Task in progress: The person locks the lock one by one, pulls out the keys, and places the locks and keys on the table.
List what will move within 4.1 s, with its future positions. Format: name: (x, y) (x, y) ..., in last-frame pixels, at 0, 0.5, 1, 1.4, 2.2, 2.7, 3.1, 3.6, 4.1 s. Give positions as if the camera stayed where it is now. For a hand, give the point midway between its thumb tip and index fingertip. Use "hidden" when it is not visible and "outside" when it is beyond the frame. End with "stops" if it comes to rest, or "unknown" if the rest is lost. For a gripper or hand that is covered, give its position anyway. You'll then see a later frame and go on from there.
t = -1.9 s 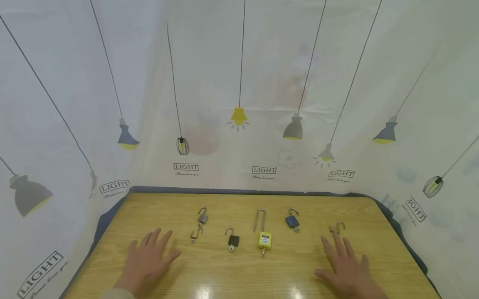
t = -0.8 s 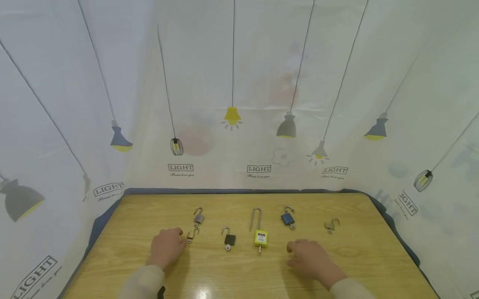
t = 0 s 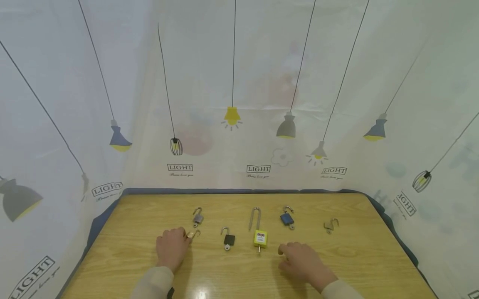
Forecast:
small brass padlock: (192, 235) (191, 235) (189, 236) (203, 241) (227, 254) (229, 257) (232, 260) (234, 256) (237, 259)
left hand: (192, 235) (194, 232) (193, 233) (207, 237) (229, 248) (233, 255) (236, 257) (239, 253) (242, 255)
right hand: (278, 256) (277, 258) (272, 259) (260, 256) (239, 246) (234, 251) (236, 249) stops

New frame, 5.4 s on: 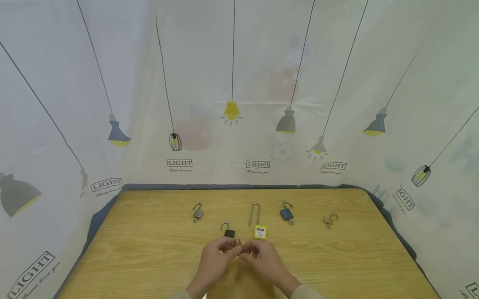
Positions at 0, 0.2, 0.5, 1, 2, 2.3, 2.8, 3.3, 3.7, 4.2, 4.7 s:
small brass padlock: (238, 246) (238, 245) (238, 244) (237, 242) (236, 242) (236, 241) (232, 238) (223, 239) (207, 244) (201, 251) (199, 253)
left hand: (241, 240) (241, 239) (242, 238) (241, 236) (239, 236) (239, 235) (235, 233) (226, 235) (211, 241) (204, 247) (201, 249)
right hand: (240, 248) (239, 247) (238, 246) (240, 245) (239, 245) (239, 245) (241, 251) (240, 254) (240, 256) (239, 257) (237, 260)

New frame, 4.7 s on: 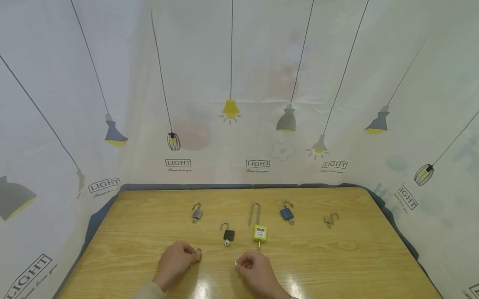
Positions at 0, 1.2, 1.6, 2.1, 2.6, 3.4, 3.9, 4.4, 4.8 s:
small key of the brass padlock: (237, 262) (211, 273) (196, 270) (196, 266) (195, 268) stops
left hand: (200, 250) (190, 244) (185, 243) (184, 244) (184, 244) (185, 240) (190, 233) (196, 215) (198, 213)
right hand: (237, 261) (213, 272) (201, 270) (201, 266) (200, 266) (204, 259) (239, 250) (258, 243) (269, 241)

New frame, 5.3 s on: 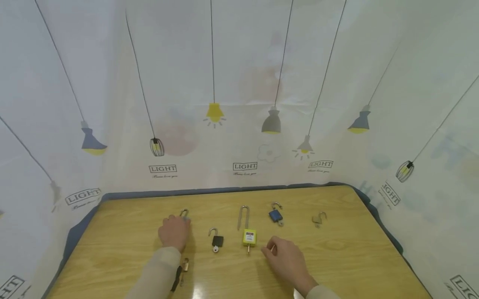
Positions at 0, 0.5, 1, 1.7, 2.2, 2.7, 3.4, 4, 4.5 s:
silver-grey padlock: (186, 220) (186, 220) (186, 220) (188, 215) (209, 228) (222, 239) (228, 245) (230, 247) (232, 250)
left hand: (188, 221) (188, 222) (189, 220) (192, 214) (212, 225) (223, 234) (228, 239) (232, 242) (235, 245)
right hand: (263, 245) (265, 246) (266, 247) (263, 244) (250, 236) (238, 222) (234, 225) (235, 227) (234, 230)

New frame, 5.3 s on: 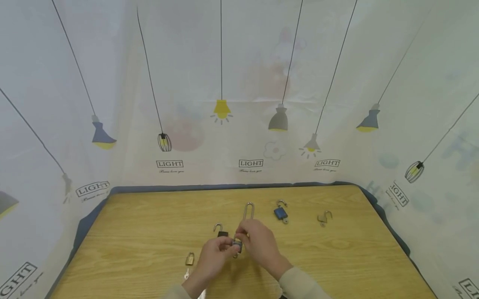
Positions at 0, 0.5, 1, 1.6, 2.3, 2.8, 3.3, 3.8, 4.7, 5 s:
silver-grey padlock: (237, 246) (236, 248) (235, 247) (232, 242) (232, 243) (232, 243) (233, 243) (232, 241) (228, 236) (223, 236)
left hand: (240, 240) (239, 241) (238, 240) (235, 235) (235, 235) (234, 236) (235, 235) (235, 235) (230, 230) (225, 229)
right hand: (238, 232) (236, 233) (242, 230) (236, 246) (234, 246) stops

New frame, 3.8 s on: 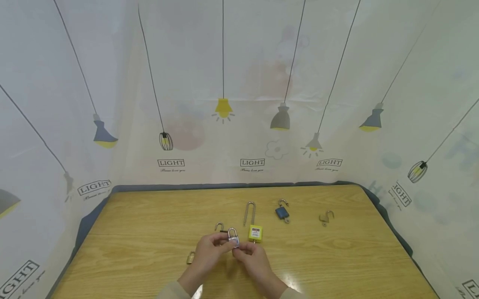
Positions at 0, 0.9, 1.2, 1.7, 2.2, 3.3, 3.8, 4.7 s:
silver-grey padlock: (234, 241) (230, 236) (224, 236) (210, 239) (210, 251) (210, 255) stops
small key of the silver-grey padlock: hidden hidden (232, 253) (230, 256) (230, 259) (230, 261) (228, 263) (210, 268)
left hand: (236, 234) (231, 229) (227, 229) (213, 232) (212, 245) (211, 248) (211, 248) (205, 239)

